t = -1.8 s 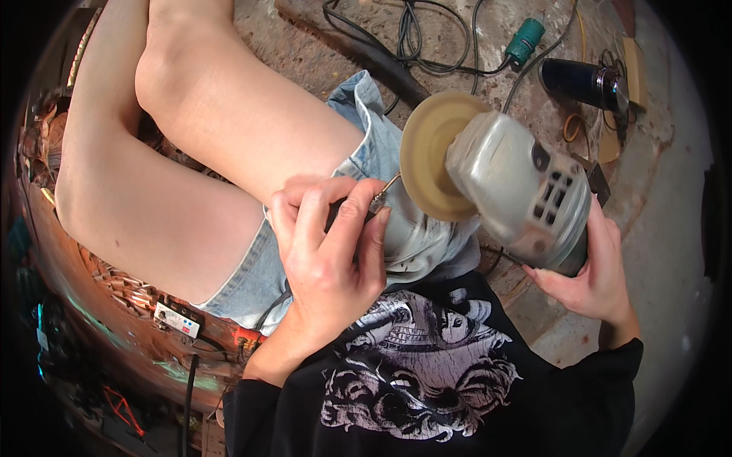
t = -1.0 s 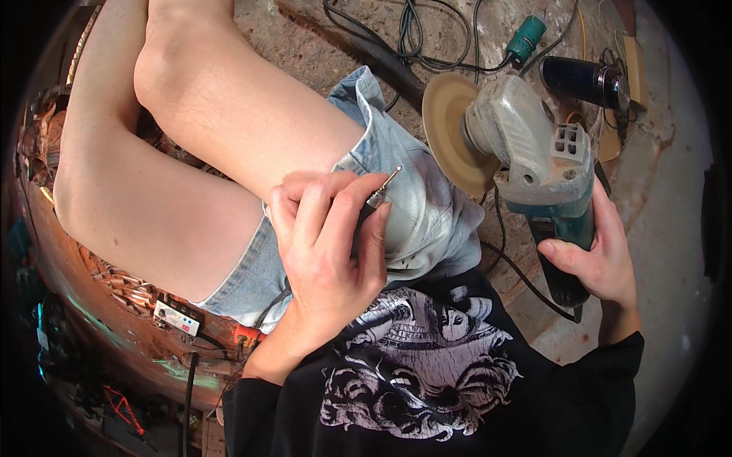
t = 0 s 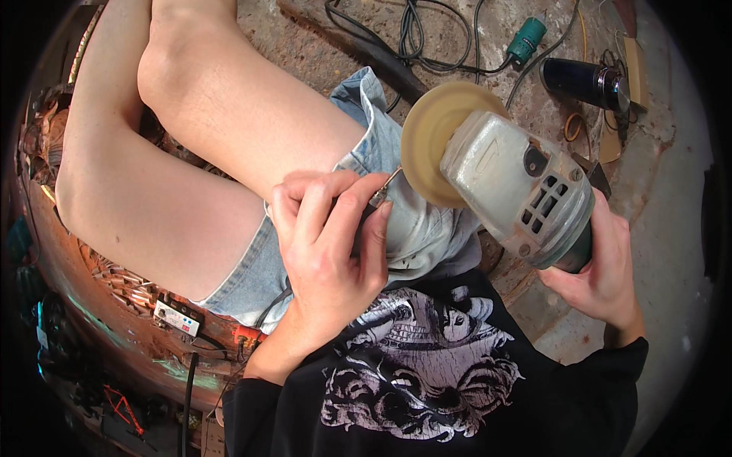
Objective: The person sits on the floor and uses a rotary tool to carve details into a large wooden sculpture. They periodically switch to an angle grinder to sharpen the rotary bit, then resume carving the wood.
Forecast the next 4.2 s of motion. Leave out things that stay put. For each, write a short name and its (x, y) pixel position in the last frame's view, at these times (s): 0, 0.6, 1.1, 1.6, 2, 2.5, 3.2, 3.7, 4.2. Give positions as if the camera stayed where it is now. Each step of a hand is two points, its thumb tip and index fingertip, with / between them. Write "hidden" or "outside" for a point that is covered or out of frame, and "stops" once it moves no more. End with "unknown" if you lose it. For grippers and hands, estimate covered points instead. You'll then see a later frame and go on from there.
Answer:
teal and silver angle grinder: (538, 208) (535, 212) (528, 214) (540, 200) (543, 194) (592, 208) (526, 183) (524, 177) (535, 186)
black rotary carving handpiece: (357, 217) (358, 215) (359, 216) (358, 213) (345, 213) (437, 286) (437, 286) (382, 267) (193, 274)
left hand: (379, 204)/(379, 178) (378, 205)/(376, 180) (377, 204)/(376, 178) (381, 204)/(381, 176) (370, 205)/(373, 173) (502, 294)/(497, 247) (439, 281)/(440, 259) (368, 221)/(322, 190) (168, 187)/(185, 156)
right hand: (544, 264)/(561, 178) (532, 263)/(537, 172) (531, 266)/(550, 177) (563, 241)/(523, 193) (576, 208)/(515, 189) (560, 242)/(517, 195) (501, 182)/(522, 158) (507, 177)/(522, 166) (537, 191)/(551, 190)

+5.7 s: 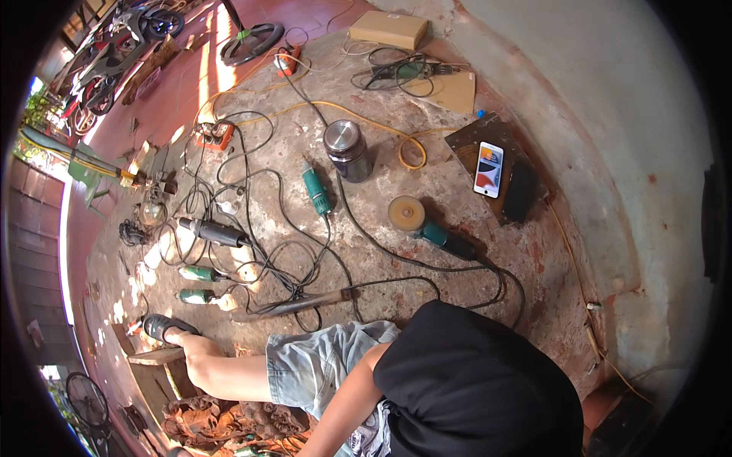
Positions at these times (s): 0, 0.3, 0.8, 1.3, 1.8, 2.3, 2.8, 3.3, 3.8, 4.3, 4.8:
black rotary carving handpiece: hidden hidden outside outside (161, 388) (110, 396) (69, 396) (171, 389) (211, 408) (222, 409) (225, 410)
left hand: (194, 406)/(194, 390) (218, 435)/(215, 418) outside outside outside outside outside outside (232, 410)/(233, 389) (236, 413)/(241, 387) (232, 417)/(245, 385)
right hand: outside outside outside outside (165, 394)/(150, 379) unknown

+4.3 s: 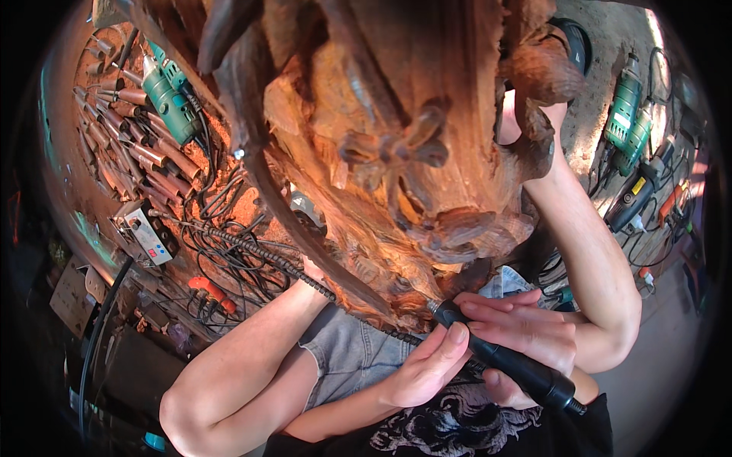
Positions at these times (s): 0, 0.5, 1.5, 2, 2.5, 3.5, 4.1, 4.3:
black rotary carving handpiece: (503, 359) (493, 353) (494, 359) (497, 363) (483, 350) (484, 359) (491, 357) (490, 358)
left hand: (457, 327)/(504, 301) (450, 331)/(496, 284) (462, 333)/(508, 288) (457, 344)/(513, 289) (441, 328)/(501, 289) (441, 335)/(495, 296) (451, 339)/(498, 298) (454, 341)/(501, 295)
right hand: (478, 372)/(472, 325) (467, 342)/(457, 323) (471, 350)/(462, 330) (473, 379)/(471, 336) (462, 365)/(459, 323) (460, 366)/(454, 328) (467, 369)/(463, 329) (468, 371)/(463, 329)

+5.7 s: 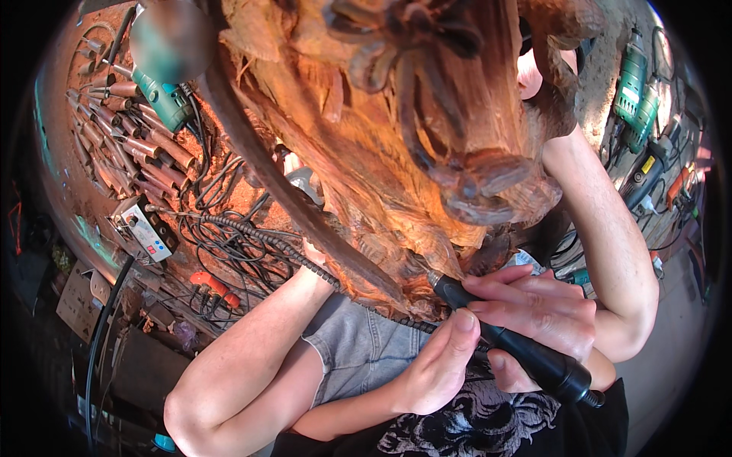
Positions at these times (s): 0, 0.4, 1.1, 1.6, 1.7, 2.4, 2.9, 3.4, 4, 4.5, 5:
black rotary carving handpiece: (512, 340) (513, 342) (505, 340) (511, 342) (508, 342) (514, 347) (517, 343) (521, 343) (504, 346) (499, 333) (502, 334)
left hand: (462, 315)/(514, 267) (483, 322)/(506, 271) (462, 314)/(512, 270) unknown
right hand: (486, 357)/(480, 307) (486, 351)/(478, 309) (479, 352)/(475, 303) (484, 351)/(478, 307) (478, 347)/(472, 306) (487, 359)/(482, 310) (493, 360)/(488, 308) (495, 361)/(493, 306) (477, 349)/(475, 310) (470, 322)/(470, 299) (471, 321)/(470, 299)

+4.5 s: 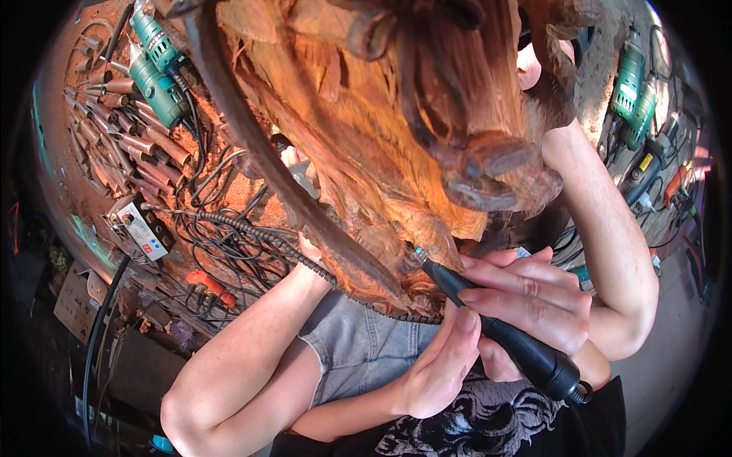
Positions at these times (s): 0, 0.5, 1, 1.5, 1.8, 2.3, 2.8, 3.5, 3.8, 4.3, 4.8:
black rotary carving handpiece: (500, 329) (502, 329) (505, 331) (509, 329) (520, 339) (511, 340) (507, 337) (506, 345) (509, 343) (512, 340) (505, 340)
left hand: (468, 315)/(510, 258) (484, 319)/(523, 280) (477, 312)/(519, 294) (470, 307)/(513, 271) (473, 312)/(526, 271) (468, 318)/(518, 269) (461, 313)/(518, 274) (459, 318)/(518, 275) (459, 315)/(522, 273) (466, 315)/(523, 268) (458, 311)/(516, 268)
right hand: (469, 318)/(469, 294) (471, 317)/(469, 294) (472, 324)/(470, 295) (479, 332)/(475, 305) (494, 371)/(493, 306) (488, 349)/(482, 307) (484, 331)/(476, 306) (481, 330)/(473, 305) (481, 348)/(482, 303) (485, 350)/(486, 304) (476, 343)/(475, 304)

